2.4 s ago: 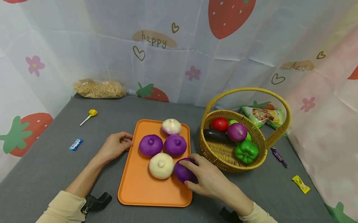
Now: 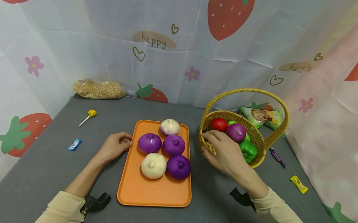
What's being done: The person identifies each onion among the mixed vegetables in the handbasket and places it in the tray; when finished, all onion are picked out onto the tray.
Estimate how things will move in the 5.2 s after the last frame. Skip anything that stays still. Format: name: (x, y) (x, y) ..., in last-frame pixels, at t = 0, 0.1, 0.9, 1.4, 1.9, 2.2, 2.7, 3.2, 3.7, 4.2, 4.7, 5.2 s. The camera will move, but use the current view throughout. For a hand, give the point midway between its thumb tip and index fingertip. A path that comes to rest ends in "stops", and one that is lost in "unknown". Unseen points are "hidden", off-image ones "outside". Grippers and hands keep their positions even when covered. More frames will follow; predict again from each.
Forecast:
dark purple onion: (178, 167) (178, 167) (178, 167) (178, 167) (178, 167) (178, 167) (178, 167) (178, 167) (178, 167) (178, 167) (167, 167) (162, 164)
magenta onion: (236, 133) (236, 133) (235, 133) (235, 135) (236, 136) (235, 136) (237, 138) (233, 132) (207, 162) (200, 177) (190, 174) (184, 173)
large white onion: (154, 166) (154, 166) (154, 166) (154, 166) (154, 166) (154, 166) (154, 166) (154, 166) (154, 166) (154, 166) (142, 169) (136, 167)
right hand: (199, 139) (206, 132) (226, 123) (224, 132) (225, 133) (226, 131) (225, 133) (225, 129) (201, 159) (195, 172) (187, 171) (181, 171)

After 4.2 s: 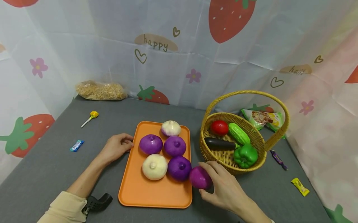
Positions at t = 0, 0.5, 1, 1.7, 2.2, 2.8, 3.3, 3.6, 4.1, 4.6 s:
dark purple onion: (180, 168) (168, 168) (163, 165) stops
magenta onion: (201, 178) (191, 175) (185, 174) (183, 173) (183, 178) (184, 172) stops
large white onion: (154, 167) (143, 169) (138, 168) stops
right hand: (196, 173) (188, 172) (182, 172) (180, 171) (180, 174) (180, 171) unknown

